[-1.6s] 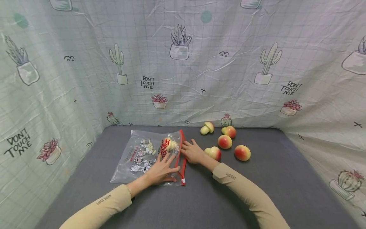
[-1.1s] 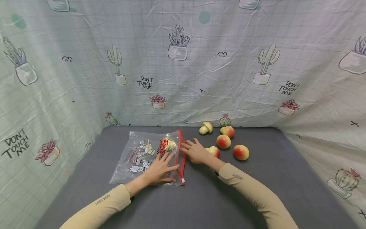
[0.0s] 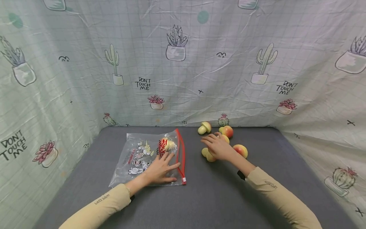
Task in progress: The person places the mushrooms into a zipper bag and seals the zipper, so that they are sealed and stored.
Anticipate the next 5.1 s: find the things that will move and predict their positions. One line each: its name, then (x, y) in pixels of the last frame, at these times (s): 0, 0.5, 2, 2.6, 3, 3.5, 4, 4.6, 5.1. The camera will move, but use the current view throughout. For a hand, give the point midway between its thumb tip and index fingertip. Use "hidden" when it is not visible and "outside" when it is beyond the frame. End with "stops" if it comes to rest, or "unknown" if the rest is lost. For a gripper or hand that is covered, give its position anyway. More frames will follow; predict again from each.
red and yellow toy mushroom: (209, 155) (209, 155) (210, 158) (215, 160) (214, 161) (214, 161) (213, 161) stops
right hand: (203, 144) (209, 149) (206, 160) (213, 162) (212, 161) (214, 160) (212, 161) stops

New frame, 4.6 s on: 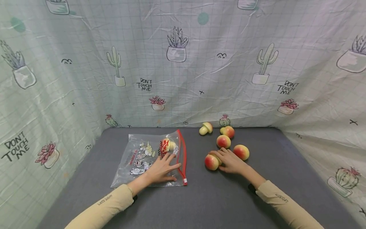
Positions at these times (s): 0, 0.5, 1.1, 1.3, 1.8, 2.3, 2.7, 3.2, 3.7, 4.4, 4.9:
red and yellow toy mushroom: (213, 162) (212, 160) (209, 160) (207, 157) (201, 154) (198, 153) (195, 152) (189, 152) (186, 152) (181, 150) (178, 148)
right hand: (213, 161) (212, 160) (209, 159) (207, 157) (202, 154) (198, 153) (195, 152) (190, 151) (186, 151) (180, 149) (179, 148)

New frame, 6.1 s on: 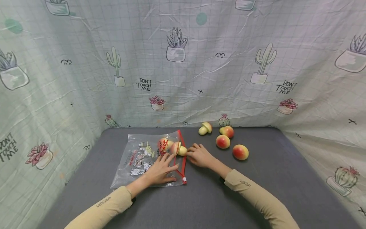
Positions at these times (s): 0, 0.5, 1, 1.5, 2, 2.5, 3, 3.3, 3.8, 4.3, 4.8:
red and yellow toy mushroom: (178, 149) (178, 149) (174, 148) (172, 147) (169, 146) stops
right hand: (186, 157) (184, 157) (181, 156) (179, 155) (178, 155) (181, 153) (190, 152) (196, 151) (213, 147) (231, 147) (244, 148)

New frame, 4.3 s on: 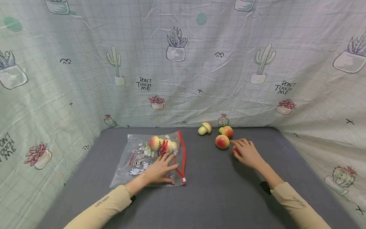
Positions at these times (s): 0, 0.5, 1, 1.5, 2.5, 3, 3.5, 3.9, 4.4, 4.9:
red and yellow toy mushroom: (240, 151) (240, 151) (240, 151) (240, 152) (240, 154) (240, 157) (239, 156) (235, 155) (230, 153) (222, 151)
right hand: (231, 147) (243, 147) (244, 152) (242, 153) (239, 156) (240, 158) (239, 156) (235, 155) (230, 153) (223, 151)

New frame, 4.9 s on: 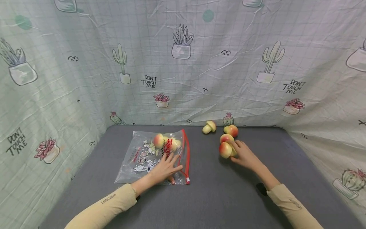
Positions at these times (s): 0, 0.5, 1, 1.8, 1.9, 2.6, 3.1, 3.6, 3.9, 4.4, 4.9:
red and yellow toy mushroom: (227, 150) (219, 147) (211, 146) (201, 144) (200, 144) (196, 145) (191, 146) (189, 146) (188, 145) (185, 145) (182, 145)
right hand: (228, 150) (220, 147) (213, 146) (202, 143) (201, 143) (196, 145) (191, 145) (190, 145) (188, 145) (184, 145) (182, 146)

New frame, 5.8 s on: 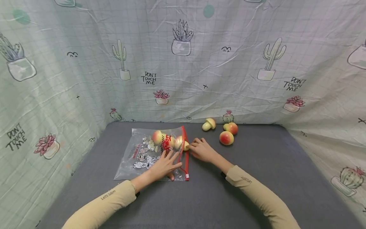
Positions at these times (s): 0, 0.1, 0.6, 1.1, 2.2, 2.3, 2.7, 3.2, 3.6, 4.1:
right hand: (188, 151) (188, 152) (187, 151) (185, 150) (190, 148) (191, 148) (198, 143) (207, 135) (215, 131) (220, 131)

